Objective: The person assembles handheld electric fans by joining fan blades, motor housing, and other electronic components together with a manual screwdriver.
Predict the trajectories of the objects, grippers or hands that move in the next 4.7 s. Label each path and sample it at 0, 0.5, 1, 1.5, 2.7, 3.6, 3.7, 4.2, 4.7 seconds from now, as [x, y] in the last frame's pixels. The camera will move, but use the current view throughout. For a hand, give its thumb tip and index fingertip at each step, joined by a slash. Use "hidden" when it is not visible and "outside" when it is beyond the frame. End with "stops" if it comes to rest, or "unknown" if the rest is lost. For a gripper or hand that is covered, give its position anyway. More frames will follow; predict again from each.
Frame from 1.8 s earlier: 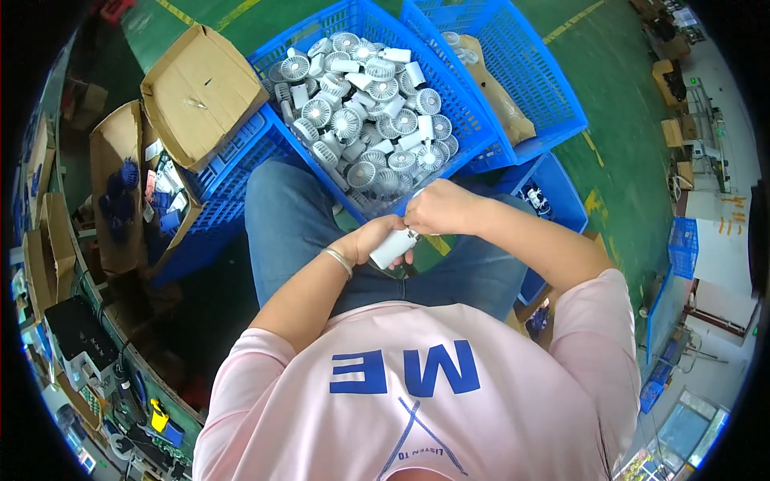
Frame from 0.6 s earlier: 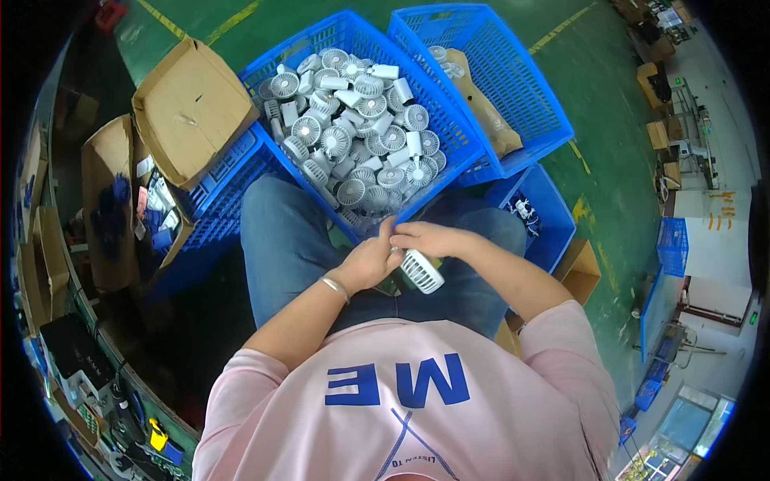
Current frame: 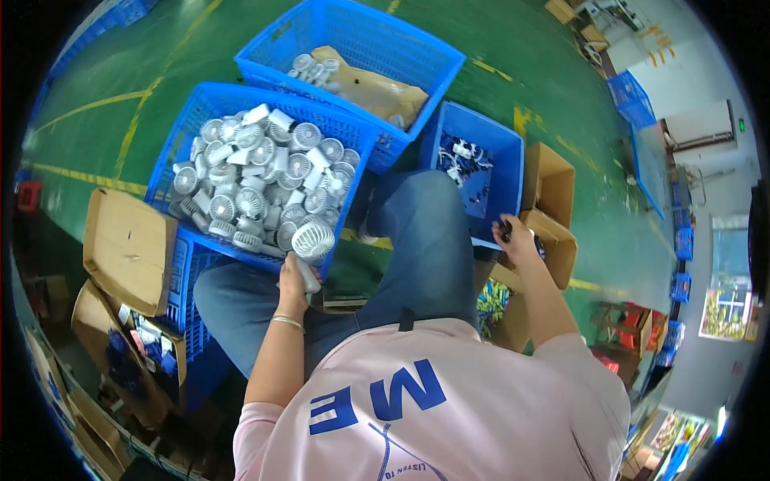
white handheld fan: [309, 253] [327, 250] [366, 223] [380, 112] hidden hidden hidden hidden hidden
white handheld fan: hidden hidden hidden hidden [333, 238] [348, 297] [348, 297] [346, 296] [358, 267]
left hand: [291, 252]/[307, 257] [310, 248]/[317, 254] [357, 270]/[334, 231] [333, 266]/[325, 264] [333, 265]/[325, 248] [339, 277]/[357, 287] [338, 275]/[356, 284] [335, 277]/[334, 255] [337, 273]/[308, 242]
right hand: [506, 216]/[501, 218] [481, 165]/[482, 162] [360, 211]/[359, 207] [386, 103]/[391, 103] [354, 235]/[327, 232] [354, 278]/[355, 271] [352, 278]/[352, 273] [349, 279]/[346, 274] [324, 259]/[340, 256]

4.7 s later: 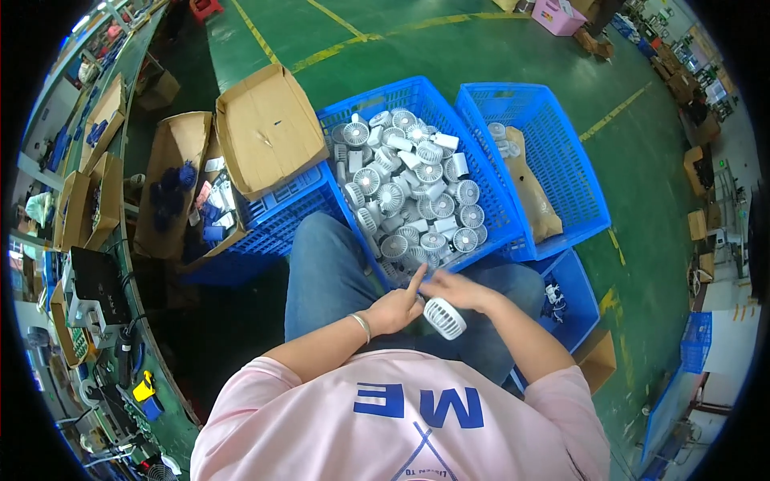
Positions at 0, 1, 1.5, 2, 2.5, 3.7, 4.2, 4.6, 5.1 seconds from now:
white handheld fan: [437, 314] [453, 293] [540, 219] hidden hidden hidden hidden hidden hidden
white handheld fan: [368, 226] [368, 226] [368, 226] [364, 221] [408, 225] [415, 316] [433, 305] [426, 282] [425, 270]
small black plastic clip: hidden hidden [541, 234] [502, 238] [441, 243] hidden hidden hidden hidden
left hand: [419, 304]/[418, 265] [431, 288]/[439, 268] [405, 254]/[403, 256] [409, 258]/[406, 257] [400, 253]/[390, 223] [422, 291]/[430, 296] [424, 292]/[425, 265] [407, 272]/[404, 272] [402, 258]/[410, 271]
right hand: [422, 287]/[428, 295] [460, 277]/[443, 284] [550, 213]/[537, 216] [362, 232]/[379, 222] [435, 216]/[429, 236] [426, 296]/[420, 279] [416, 283]/[416, 295] [462, 263]/[457, 267] [515, 276]/[536, 254]

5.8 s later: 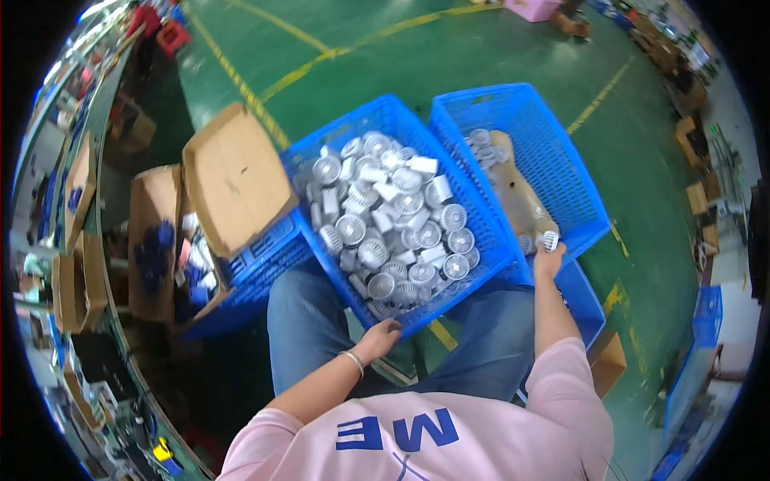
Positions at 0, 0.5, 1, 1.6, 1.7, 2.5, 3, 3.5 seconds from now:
white handheld fan: hidden [392, 227] [384, 262] [399, 351] [400, 356] [418, 354] [410, 325] [460, 347]
small black plastic clip: hidden hidden [358, 274] hidden hidden hidden [528, 227] [535, 187]
left hand: [397, 333]/[397, 330] [403, 325]/[402, 328] [374, 306]/[359, 278] [399, 337]/[417, 345] [401, 341]/[412, 354] [408, 340]/[402, 303] [394, 312]/[393, 321] [456, 353]/[457, 331]
right hand: [539, 242]/[558, 244] [389, 233]/[391, 214] [389, 257]/[397, 237] [411, 341]/[411, 336] [415, 348]/[416, 342] [404, 331]/[426, 314] [535, 231]/[509, 243] [465, 371]/[462, 340]

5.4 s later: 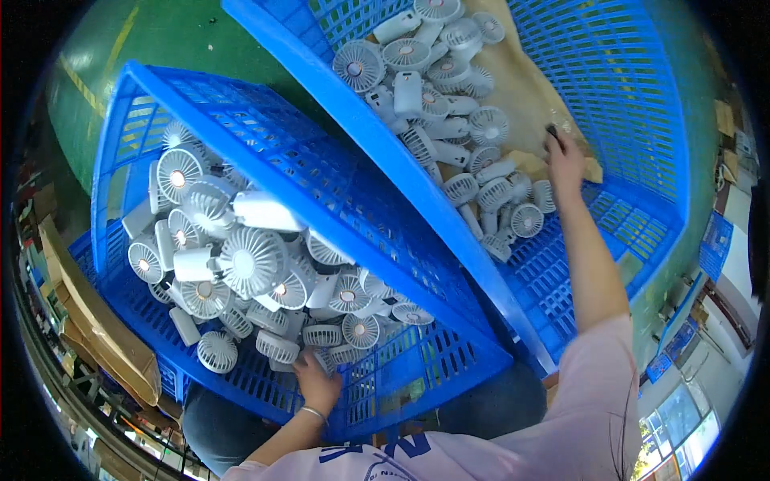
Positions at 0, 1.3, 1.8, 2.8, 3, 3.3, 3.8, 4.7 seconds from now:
white handheld fan: hidden outside outside [388, 479] [368, 460] [395, 467] [557, 388] hidden
white handheld fan: hidden hidden hidden hidden hidden hidden [277, 359] [308, 428]
small black plastic clip: hidden outside hidden hidden [393, 452] [429, 458] [555, 410] hidden
left hand: [332, 374]/[310, 349] outside outside outside/[346, 471] [348, 466]/[341, 446] outside/[363, 471] [313, 373]/[286, 352] [285, 422]/[286, 374]
right hand: [549, 137]/[552, 134] outside outside [357, 480]/[345, 455] [396, 449]/[386, 449] [423, 454]/[412, 452] [572, 400]/[556, 398] [563, 379]/[574, 369]

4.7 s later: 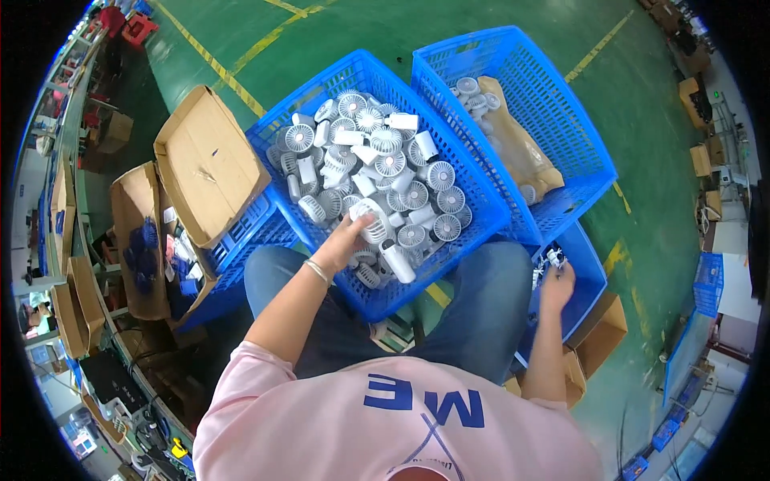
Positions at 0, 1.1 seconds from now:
white handheld fan: [380, 236] [402, 360]
left hand: [372, 215]/[372, 210] [399, 337]/[419, 349]
right hand: [554, 266]/[560, 264] [416, 342]/[421, 338]

